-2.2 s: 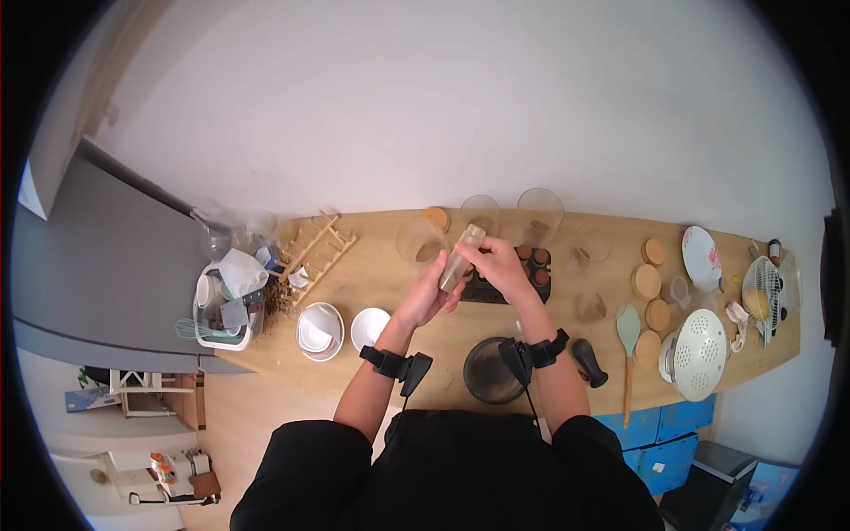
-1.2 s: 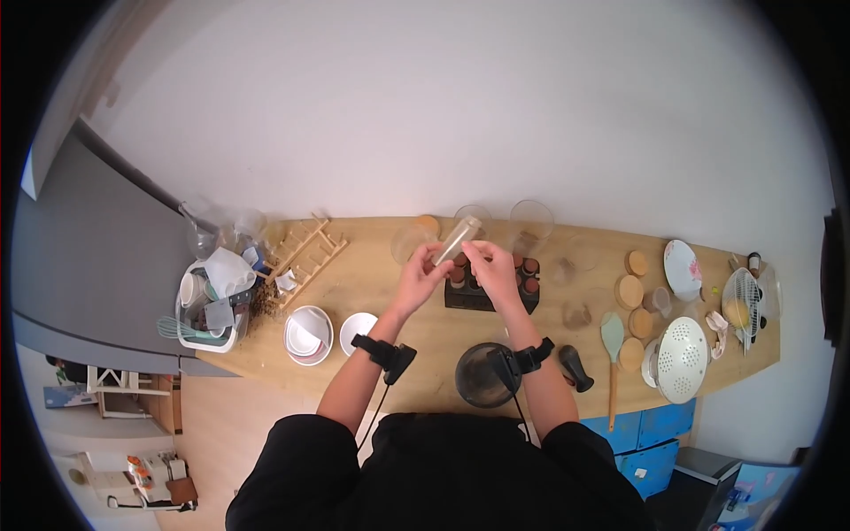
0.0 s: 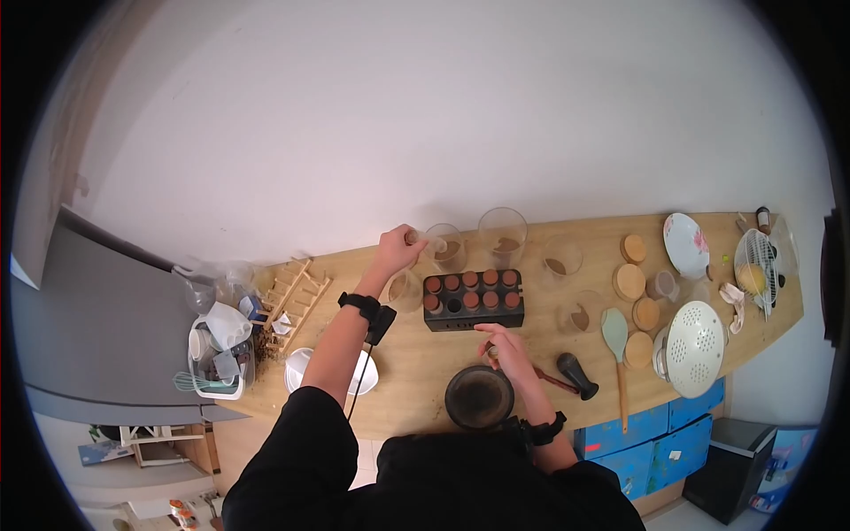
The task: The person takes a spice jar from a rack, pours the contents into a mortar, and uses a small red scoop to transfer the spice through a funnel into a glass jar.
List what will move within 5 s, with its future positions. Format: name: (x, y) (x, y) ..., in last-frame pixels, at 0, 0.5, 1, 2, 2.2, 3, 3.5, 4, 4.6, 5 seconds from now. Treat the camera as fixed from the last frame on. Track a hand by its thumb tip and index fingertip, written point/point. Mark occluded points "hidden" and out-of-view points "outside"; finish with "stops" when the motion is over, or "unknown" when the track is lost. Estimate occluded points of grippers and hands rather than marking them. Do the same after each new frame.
clear glass spice tube: (425, 242) (404, 252) (405, 254) (419, 245) (420, 245) (425, 247) (422, 246) (428, 247) (405, 283) (398, 377)
brown wooden tube stopper: (490, 350) (482, 348) (462, 319) (427, 269) (425, 266) (427, 267) (426, 267) (423, 267) (426, 261) (421, 355)
left hand: (428, 241)/(414, 236) (405, 236)/(405, 253) (388, 259)/(406, 277) (406, 256)/(413, 236) (411, 256)/(420, 239) (419, 261)/(436, 247) (418, 254)/(414, 233) (423, 252)/(417, 238) (397, 289)/(411, 276) (390, 361)/(425, 367)
right hand: (495, 336)/(476, 328) (481, 335)/(467, 326) (403, 247)/(406, 259) (427, 244)/(423, 256) (429, 238)/(424, 252) (434, 243)/(423, 253) (431, 241)/(422, 252) (428, 242)/(419, 250) (428, 268)/(427, 243) (426, 365)/(410, 343)

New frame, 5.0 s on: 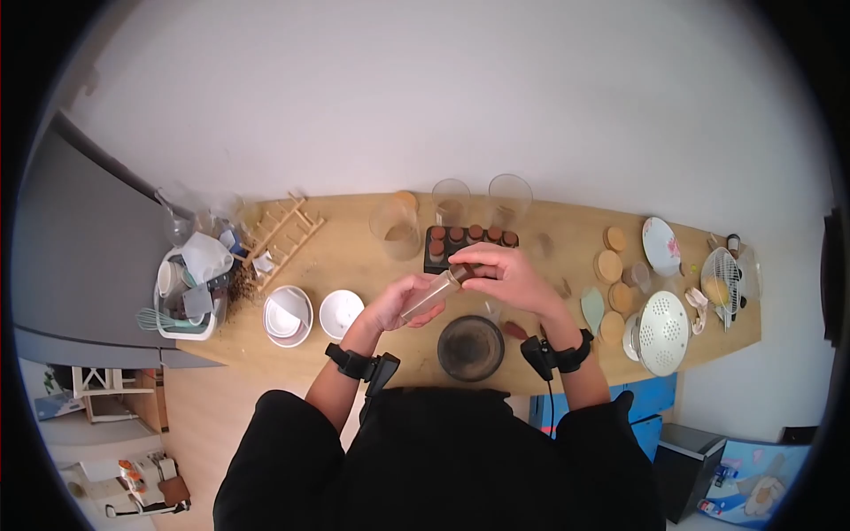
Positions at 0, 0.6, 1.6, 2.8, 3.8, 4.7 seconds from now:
clear glass spice tube: (429, 296) (443, 320) (462, 354) hidden (455, 257) (455, 257)
brown wooden tube stopper: (461, 272) (465, 309) (485, 353) hidden (455, 251) (455, 251)
clear glass spice tube: hidden (467, 263) (467, 263) (502, 239) (526, 258) (504, 197)
brown wooden tube stopper: hidden (468, 255) (468, 255) (528, 214) (553, 239) (607, 341)
left hand: (427, 277)/(455, 290) (436, 329)/(451, 316) (460, 365)/(464, 344) (459, 259)/(458, 242) (524, 269)/(517, 251) (503, 207)/(491, 195)
right hand: (467, 280)/(454, 257) (462, 285)/(440, 275) (481, 358)/(479, 346) (512, 214)/(527, 222) (532, 235)/(534, 232) (583, 353)/(581, 335)

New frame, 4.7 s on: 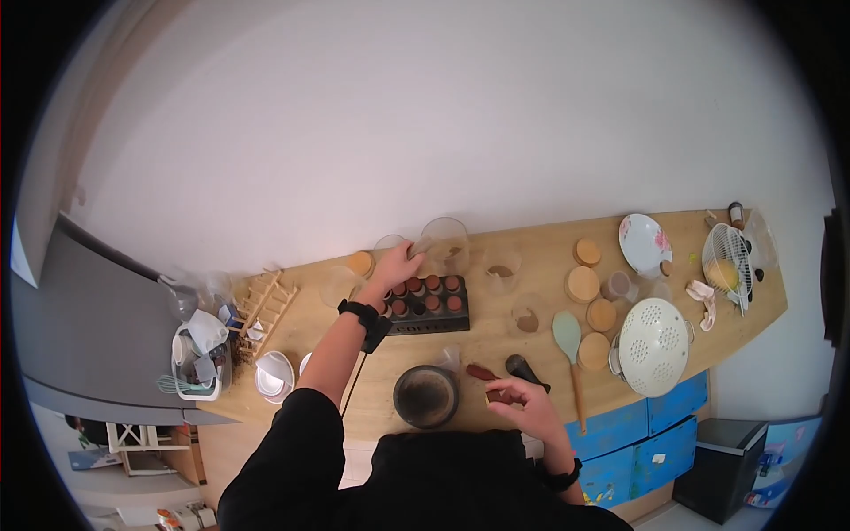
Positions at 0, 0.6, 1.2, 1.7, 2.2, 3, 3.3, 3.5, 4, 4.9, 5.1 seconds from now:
clear glass spice tube: (416, 250) (430, 249) (428, 248) (434, 248) stops
brown wooden tube stopper: (506, 397) (520, 409) (529, 409) (546, 401) stops
left hand: (423, 258)/(414, 247) (431, 256)/(418, 248) stops
right hand: (491, 407)/(489, 388) (508, 418)/(507, 401) (515, 417)/(516, 402) (532, 410)/(533, 393) unknown

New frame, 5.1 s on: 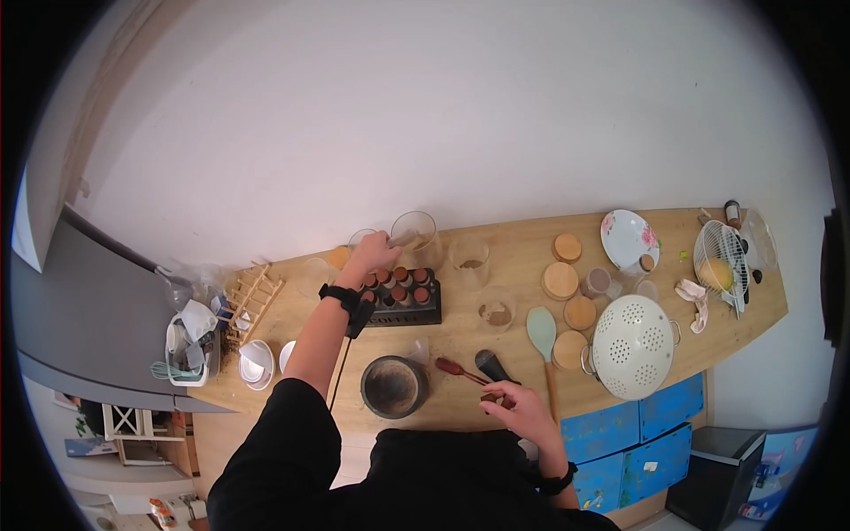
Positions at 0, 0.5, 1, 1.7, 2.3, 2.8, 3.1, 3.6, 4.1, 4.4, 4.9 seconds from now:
brown wooden tube stopper: (490, 398) (488, 400) (489, 400) (489, 403) (481, 406) (478, 407) (477, 408) (477, 405) (472, 403) (466, 401) (456, 398)
right hand: (484, 406)/(487, 390) (483, 407)/(485, 391) (483, 408)/(486, 392) (482, 411)/(486, 396) (475, 413)/(478, 399) (471, 415)/(474, 401) (470, 415)/(472, 400) (471, 414)/(473, 398) (465, 410)/(469, 396) (458, 408)/(462, 393) (450, 405)/(453, 391)

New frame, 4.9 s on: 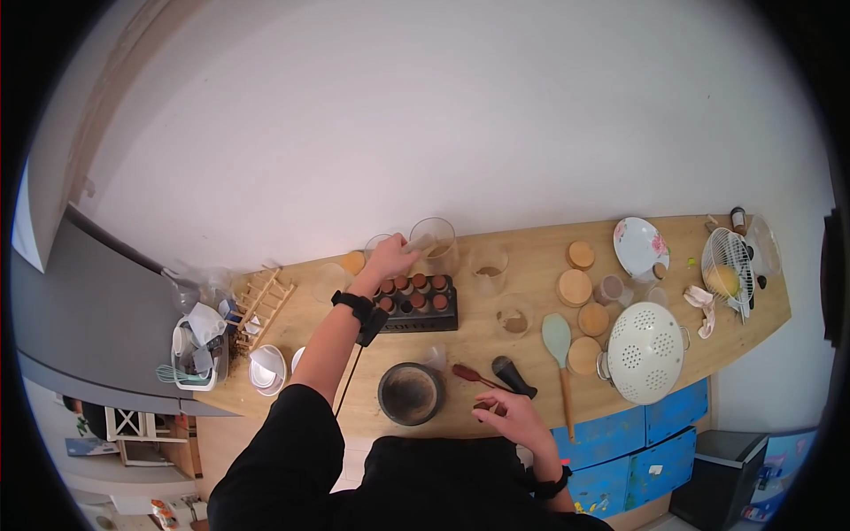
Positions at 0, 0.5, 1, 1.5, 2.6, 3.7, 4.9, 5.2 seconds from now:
brown wooden tube stopper: (482, 406) (460, 352) (413, 267) stops
left hand: (421, 250)/(405, 251) (414, 247)/(402, 250) (401, 236)/(398, 244) (400, 244)/(397, 240) (401, 250)/(394, 246) (400, 250)/(393, 244) (400, 252)/(392, 245) (402, 250)/(393, 238)
right hand: (476, 413)/(478, 399) (461, 344)/(452, 347) (408, 243)/(405, 253) stops

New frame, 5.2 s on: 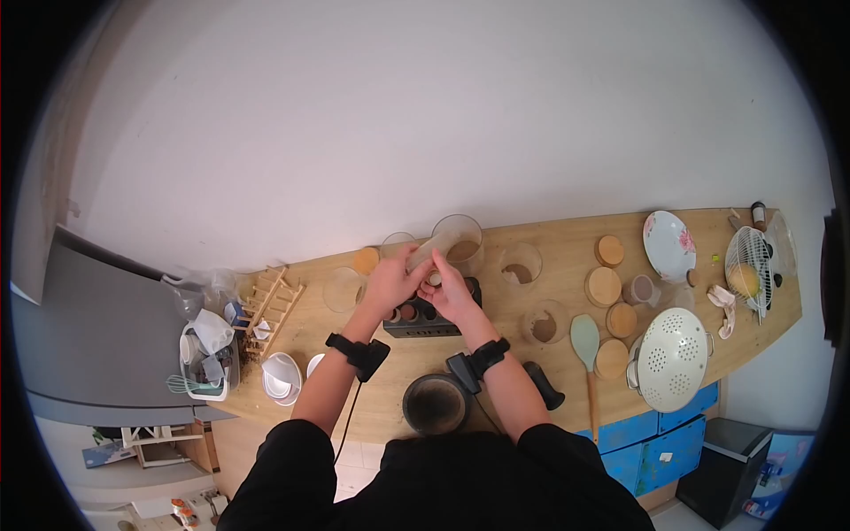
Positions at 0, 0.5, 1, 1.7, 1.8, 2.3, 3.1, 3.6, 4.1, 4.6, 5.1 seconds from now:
left hand: (429, 264)/(417, 247) (429, 263)/(415, 253) (427, 264)/(415, 256) (418, 260)/(422, 276) (421, 262)/(424, 275) (419, 259)/(424, 275) (423, 264)/(416, 258) (423, 260)/(417, 260) (420, 254)/(417, 257) (423, 271)/(425, 250) (424, 258)/(420, 238)

